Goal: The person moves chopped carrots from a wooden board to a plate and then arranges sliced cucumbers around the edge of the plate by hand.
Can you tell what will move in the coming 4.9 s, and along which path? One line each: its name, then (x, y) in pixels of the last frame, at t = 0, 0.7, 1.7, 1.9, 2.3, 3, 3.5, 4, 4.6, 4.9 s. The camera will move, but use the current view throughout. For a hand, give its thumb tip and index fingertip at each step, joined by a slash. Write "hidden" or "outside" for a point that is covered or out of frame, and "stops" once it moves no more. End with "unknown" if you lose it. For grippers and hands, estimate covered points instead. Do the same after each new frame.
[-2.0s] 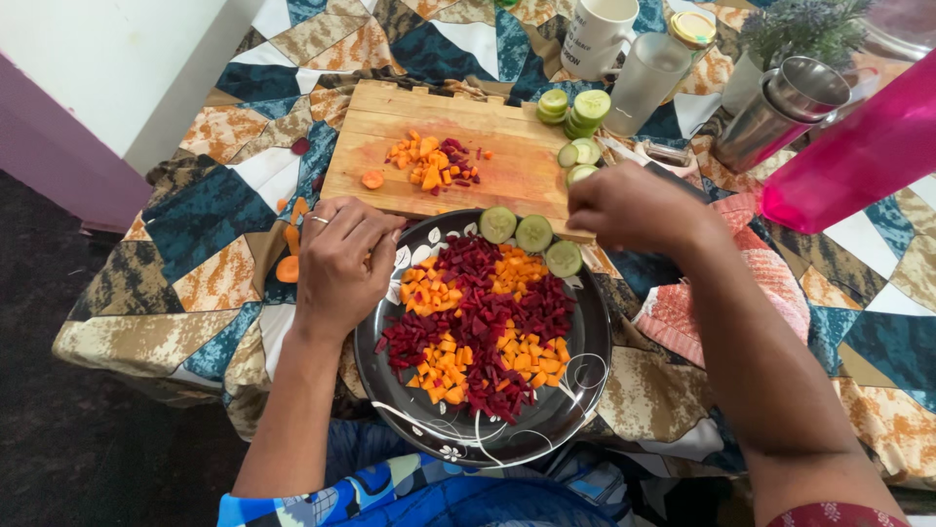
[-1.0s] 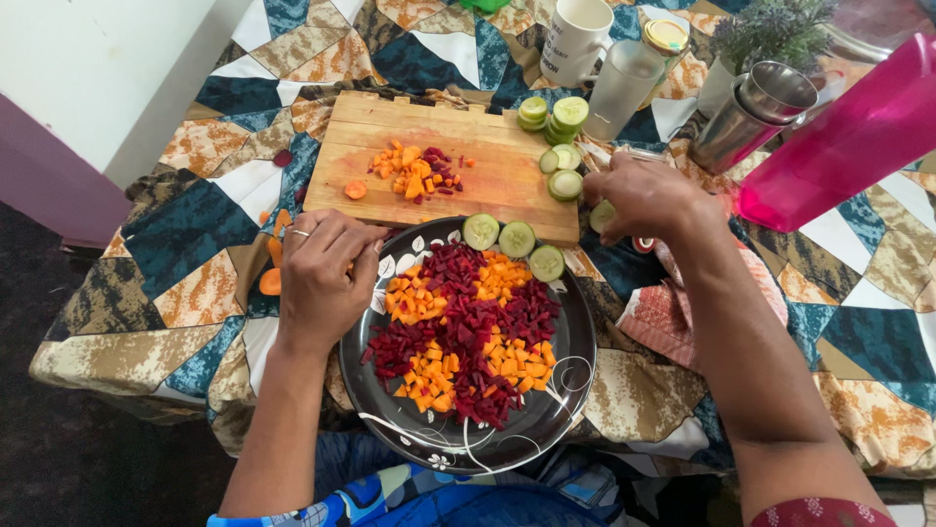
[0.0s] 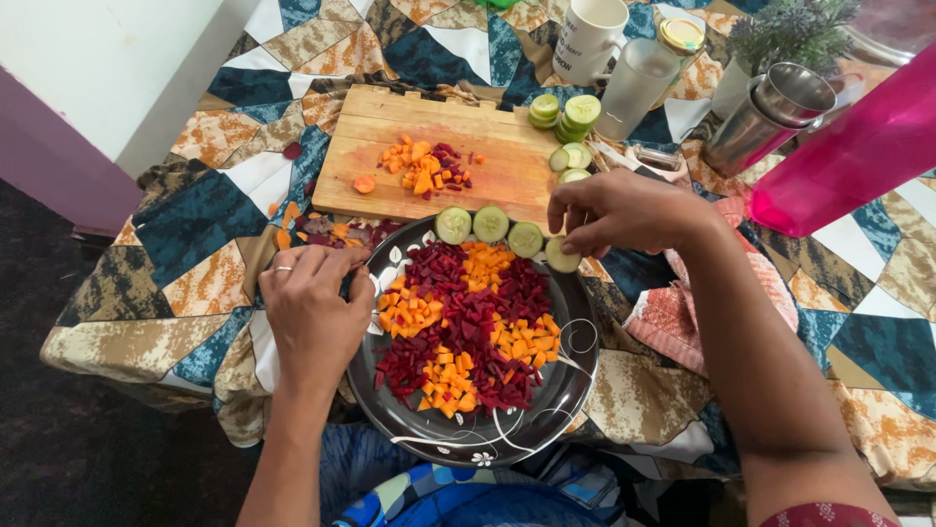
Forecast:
cucumber slice: (525, 239) (525, 239) (521, 242) (521, 240) (445, 231) (404, 238) stops
cucumber slice: (563, 255) (541, 269) stops
right hand: (562, 245)/(559, 231) (561, 207)/(562, 202) (525, 239)/(544, 225) (524, 239)/(539, 222) (463, 219)/(460, 206) (414, 235)/(403, 228) (432, 207)/(396, 218) (606, 83)/(600, 66) (588, 113)/(596, 89) (593, 110)/(592, 91)

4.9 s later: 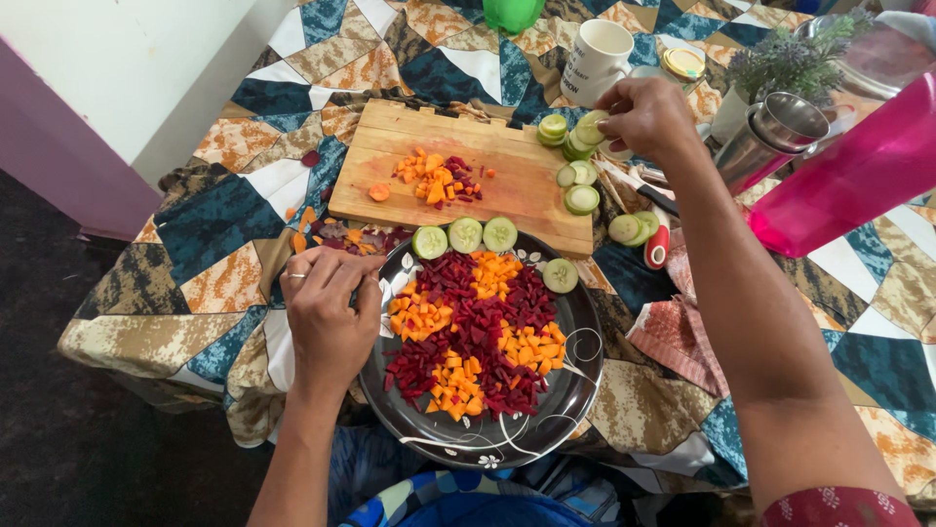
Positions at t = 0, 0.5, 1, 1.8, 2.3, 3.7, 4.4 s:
cucumber slice: (591, 126) (556, 192) (534, 246) (473, 231) stops
small overlapping cucumber slices: (581, 199) (581, 199) (581, 199) (581, 199) (581, 199) (555, 205) (551, 212)
left hand: (370, 275)/(380, 264) (369, 275)/(379, 263) (372, 274)/(382, 264) (378, 282)/(380, 255) (359, 299)/(366, 281) (354, 300)/(347, 277) (353, 308)/(344, 277)
right hand: (601, 124)/(600, 107) (572, 188)/(557, 170) (536, 241)/(532, 225) (619, 135)/(610, 125) (597, 189)/(601, 179) (572, 188)/(564, 170) (594, 205)/(600, 192)

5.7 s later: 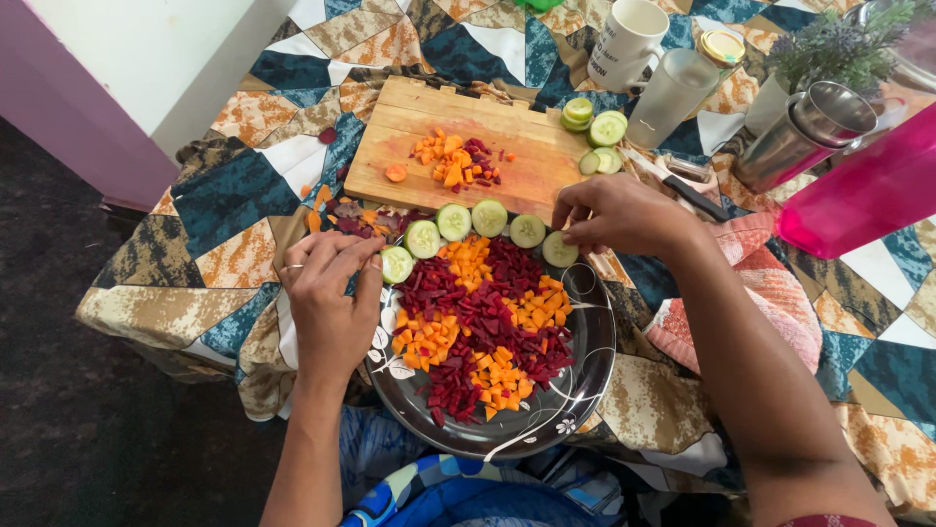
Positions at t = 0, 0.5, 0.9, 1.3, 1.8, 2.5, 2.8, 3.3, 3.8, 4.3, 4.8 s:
right hand: (567, 239)/(559, 230) (567, 223)/(566, 210) (578, 194)/(571, 186) (514, 156)/(498, 135) (487, 155)/(481, 148) (537, 216)/(528, 214) (537, 256)/(542, 247) (548, 264)/(549, 257) (548, 264)/(549, 260) (547, 221)/(552, 218) (471, 152)/(459, 140)

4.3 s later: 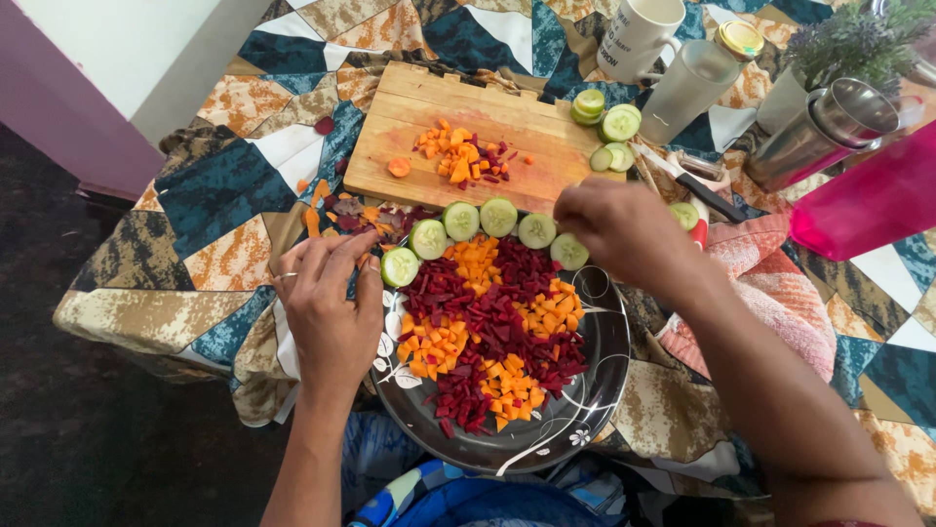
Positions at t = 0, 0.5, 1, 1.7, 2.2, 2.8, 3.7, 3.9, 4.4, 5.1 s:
pinch of chopped carrot: hidden (437, 143) hidden hidden (564, 217) (581, 274) (601, 300) (591, 327) stops
right hand: (561, 222)/(566, 219) (480, 147)/(467, 134) (436, 151)/(421, 144) (450, 119)/(437, 123) (566, 222)/(557, 211) (590, 266)/(583, 251) (607, 282)/(588, 264) (613, 287)/(589, 265) (603, 283)/(592, 274) (609, 304)/(609, 295)

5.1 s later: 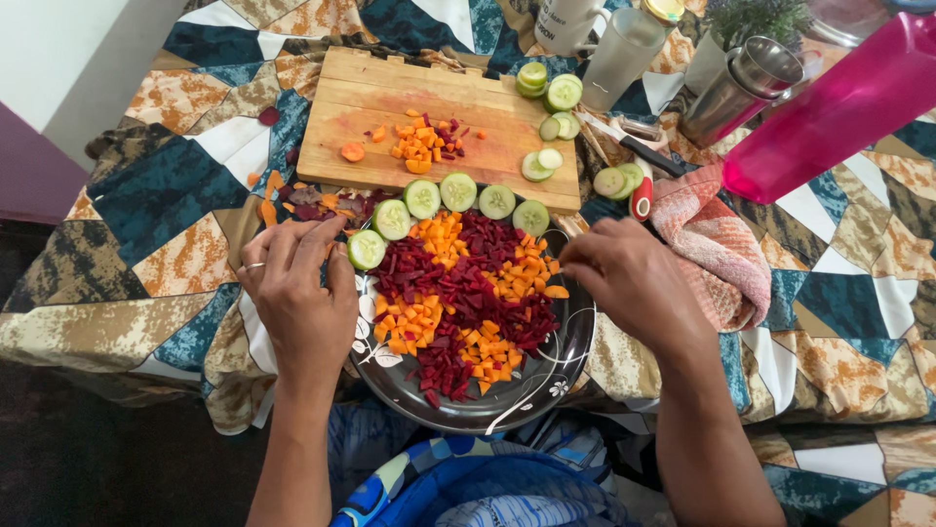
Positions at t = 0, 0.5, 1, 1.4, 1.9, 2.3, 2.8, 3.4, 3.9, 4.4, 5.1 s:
pinch of chopped carrot: (556, 291) (554, 289) (553, 286) (554, 283) (510, 237) stops
left hand: (341, 252)/(341, 222) (340, 253)/(340, 223) (340, 252)/(340, 222) (338, 252)/(339, 223) (339, 254)/(339, 224) (338, 255)/(340, 224) (339, 254)/(339, 225) (327, 245)/(329, 221) (319, 238)/(320, 216) (314, 241)/(319, 228) (314, 240)/(317, 232)
right hand: (570, 268)/(569, 260) (565, 290)/(572, 283) (562, 288)/(562, 276) (574, 274)/(564, 260) (582, 263)/(556, 246) (582, 262)/(556, 242) (580, 274)/(579, 246) (567, 242)/(559, 216) (544, 216)/(521, 191) (557, 141)/(545, 133) (558, 115)/(568, 89)

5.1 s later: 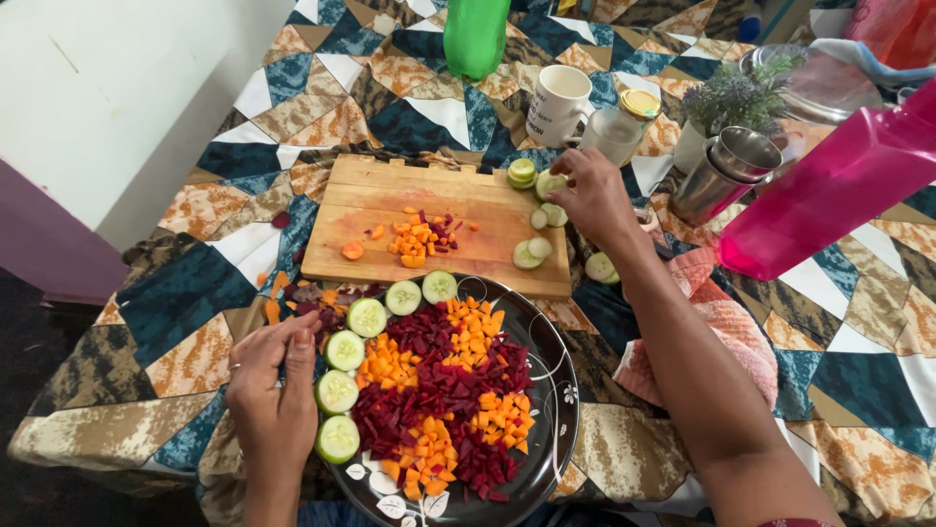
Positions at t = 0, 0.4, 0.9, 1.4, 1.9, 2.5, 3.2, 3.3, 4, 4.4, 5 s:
cucumber slice: (551, 183) (546, 176) (496, 263) (477, 282) stops
cucumber slice: hidden hidden (550, 181) (550, 181) (550, 181) (550, 178) (527, 206) (521, 258) (508, 296) stops
left hand: (307, 332)/(313, 321) (310, 330)/(312, 319) (310, 329)/(314, 317) (313, 328)/(317, 316) (313, 328)/(317, 316) (315, 328)/(315, 316) (315, 328)/(315, 316) (317, 327)/(317, 316) (319, 328)/(318, 316) (320, 330)/(318, 318) (326, 332)/(326, 316)
right hand: (546, 196)/(555, 172) (552, 174)/(551, 165) (505, 245)/(495, 240) (482, 272)/(480, 260) (497, 235)/(491, 231) (549, 185)/(553, 161) (547, 198)/(535, 189) (537, 238)/(521, 233) (511, 288)/(506, 276) (516, 289)/(512, 270) (544, 317)/(551, 306)

